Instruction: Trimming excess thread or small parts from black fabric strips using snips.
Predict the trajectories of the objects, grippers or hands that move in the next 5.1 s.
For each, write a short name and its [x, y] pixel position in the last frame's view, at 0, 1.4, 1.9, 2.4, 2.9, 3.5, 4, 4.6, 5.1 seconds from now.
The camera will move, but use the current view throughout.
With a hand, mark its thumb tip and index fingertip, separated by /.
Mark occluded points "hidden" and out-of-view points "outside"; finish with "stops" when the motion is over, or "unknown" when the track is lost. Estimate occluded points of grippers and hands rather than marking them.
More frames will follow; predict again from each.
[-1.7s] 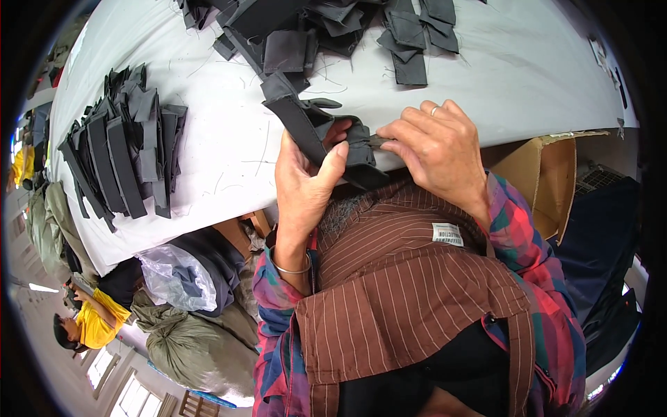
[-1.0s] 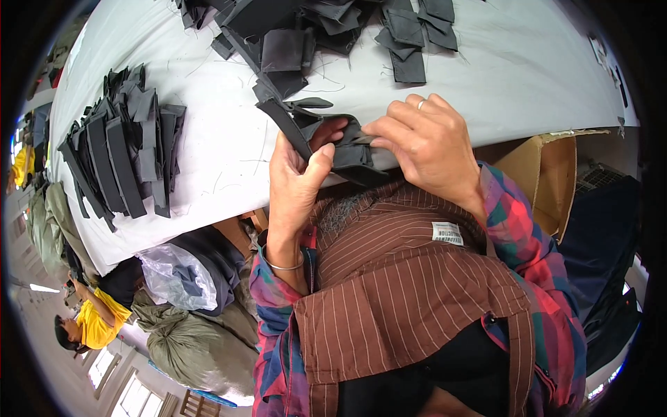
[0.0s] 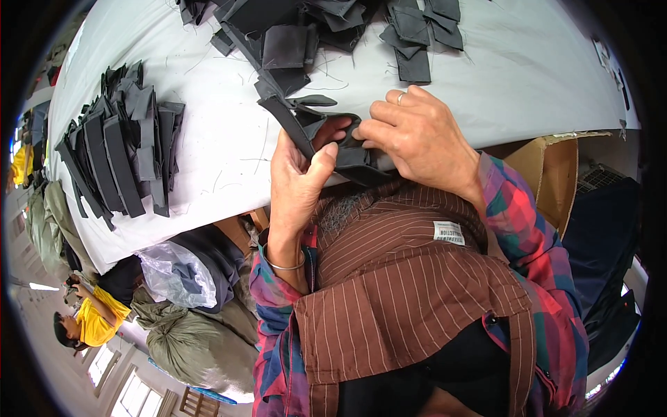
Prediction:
thread snips with green ribbon: [365, 144] [359, 145] [358, 142] [393, 109] [297, 230] [349, 205] [410, 189] [404, 170] [373, 186]
black fabric strip with loops: [321, 138] hidden [320, 136] [300, 193] [81, 166] [78, 182] stops
right hand: [375, 140]/[372, 133] [375, 141]/[368, 137] [364, 148]/[368, 138] [386, 125]/[376, 112] [288, 240]/[295, 234] [332, 216]/[330, 219] [388, 196]/[382, 205] [384, 178]/[378, 192] [354, 194]/[352, 204]

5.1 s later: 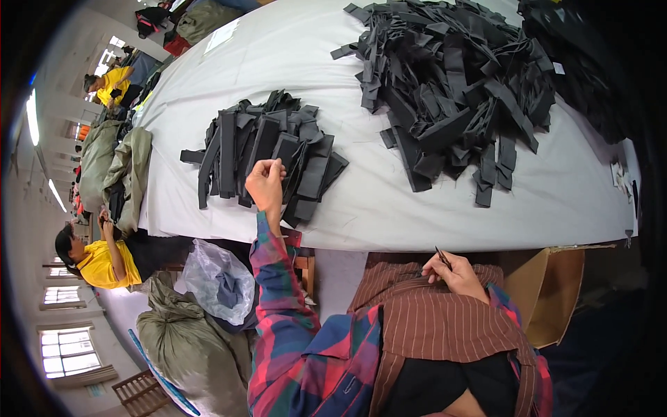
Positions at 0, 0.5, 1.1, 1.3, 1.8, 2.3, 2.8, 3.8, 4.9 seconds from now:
thread snips with green ribbon: [444, 260] [424, 258] [453, 256] [476, 242] [497, 159] [473, 122] [478, 177] [469, 219] [472, 218]
black fabric strip with loops: [447, 129] [447, 129] [461, 125] [439, 154] [451, 161] [455, 170] [448, 190] [442, 208] [447, 211]
left hand: [282, 161]/[284, 165] [372, 198]/[380, 186] [444, 146]/[442, 129] [435, 164]/[430, 152] [448, 165]/[448, 161] [451, 175]/[453, 168] [445, 197]/[449, 187] [423, 197]/[446, 210] [433, 206]/[442, 208]
right hand: [433, 261]/[427, 269] [416, 261]/[409, 266] [445, 258]/[437, 263] [470, 247]/[462, 246] [498, 168]/[502, 152] [474, 122]/[471, 114] [476, 181]/[478, 167] [468, 223]/[469, 213] [456, 219]/[457, 222]

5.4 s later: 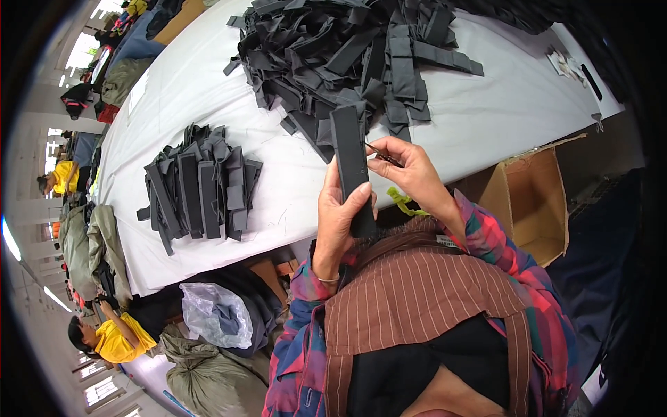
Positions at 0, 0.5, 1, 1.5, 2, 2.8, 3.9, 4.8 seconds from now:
thread snips with green ribbon: [385, 156] [381, 159] [385, 154] [377, 160] [397, 142] [397, 160] [384, 177] [374, 166]
black fabric strip with loops: [353, 170] [357, 165] [363, 172] [366, 187] [361, 160] [344, 171] [322, 156] [340, 166]
left hand: [368, 182]/[356, 153] [383, 195]/[372, 164] [359, 186]/[362, 164] [355, 188]/[388, 197] [374, 196]/[352, 169] [328, 177]/[305, 154] [322, 168]/[323, 161] [331, 175]/[333, 168]
right hand: [370, 163]/[364, 155] [360, 167]/[361, 140] [381, 158]/[374, 118] [380, 169]/[360, 127] [390, 149]/[380, 125] [382, 177]/[369, 160] [366, 185]/[362, 167] [380, 169]/[378, 162]

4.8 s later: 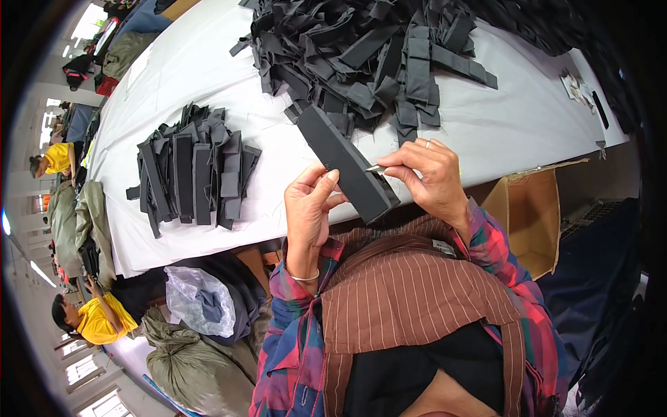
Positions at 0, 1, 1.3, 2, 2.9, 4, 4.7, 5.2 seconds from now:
thread snips with green ribbon: [381, 168] [396, 186] [396, 190] [404, 141] [395, 176] [397, 146] [393, 149] [404, 146]
black fabric strip with loops: [345, 164] [348, 160] [348, 162] [362, 174] [364, 169] [373, 181] stops
left hand: [335, 172]/[338, 164] [338, 171]/[337, 155] [337, 168]/[337, 157] [341, 173]/[350, 163] [350, 170]/[350, 155] [357, 179]/[359, 160] [350, 179]/[356, 162] [344, 173]/[361, 163]
right hand: [387, 172]/[386, 164] [382, 191]/[385, 190] [384, 195]/[389, 190] [395, 145]/[394, 137] [382, 184]/[383, 172] [394, 153]/[394, 139] [394, 154]/[394, 143] [400, 151]/[403, 141]

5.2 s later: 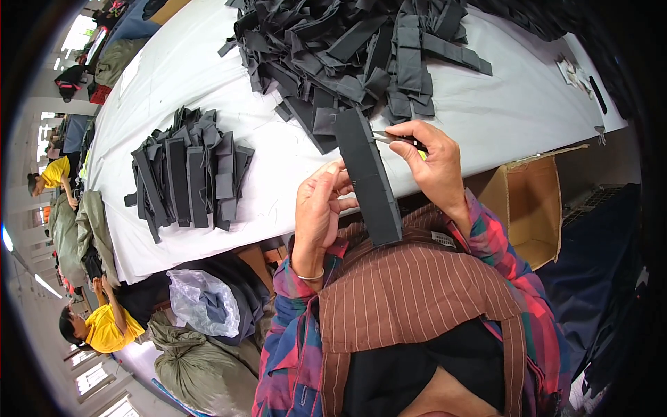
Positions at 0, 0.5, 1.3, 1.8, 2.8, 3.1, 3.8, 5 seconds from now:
thread snips with green ribbon: [397, 139] [399, 130] [396, 134] [389, 138] [387, 170] [388, 161] [387, 157] [384, 164]
black fabric strip with loops: [368, 177] [368, 179] [371, 181] [373, 183] [359, 158] [362, 171] [357, 160] [352, 175]
left hand: [336, 169]/[354, 158] [359, 181]/[359, 163] [365, 187]/[367, 175] [366, 189]/[367, 177] [349, 182]/[352, 150] [346, 174]/[347, 148] [346, 170]/[321, 145] [362, 180]/[334, 156]
right hand: [392, 143]/[395, 134] [397, 135]/[399, 125] [392, 138]/[393, 124] [391, 141]/[395, 134] [376, 184]/[374, 149] [383, 171]/[370, 174] [380, 166]/[367, 161] [390, 172]/[384, 155]

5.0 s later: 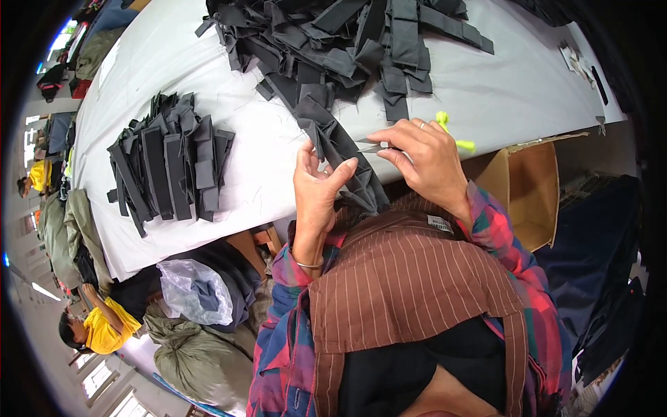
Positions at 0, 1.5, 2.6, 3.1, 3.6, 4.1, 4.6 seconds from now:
thread snips with green ribbon: [377, 146] [365, 172] [359, 173] [390, 140] [393, 126] [395, 120] [389, 145]
black fabric strip with loops: [342, 156] [339, 150] [340, 147] [347, 153] [363, 164] [363, 164] [350, 183]
left hand: [354, 163]/[322, 135] [352, 164]/[315, 130] [344, 173]/[318, 125] [349, 157]/[359, 150] [366, 165]/[372, 159] [323, 166]/[324, 145] [357, 155]/[354, 131]
right hand: [384, 154]/[378, 135] [381, 175]/[383, 166] [373, 175]/[374, 167] [370, 153]/[375, 121] [376, 139]/[372, 127] [381, 127]/[380, 141] [372, 155]/[373, 162]

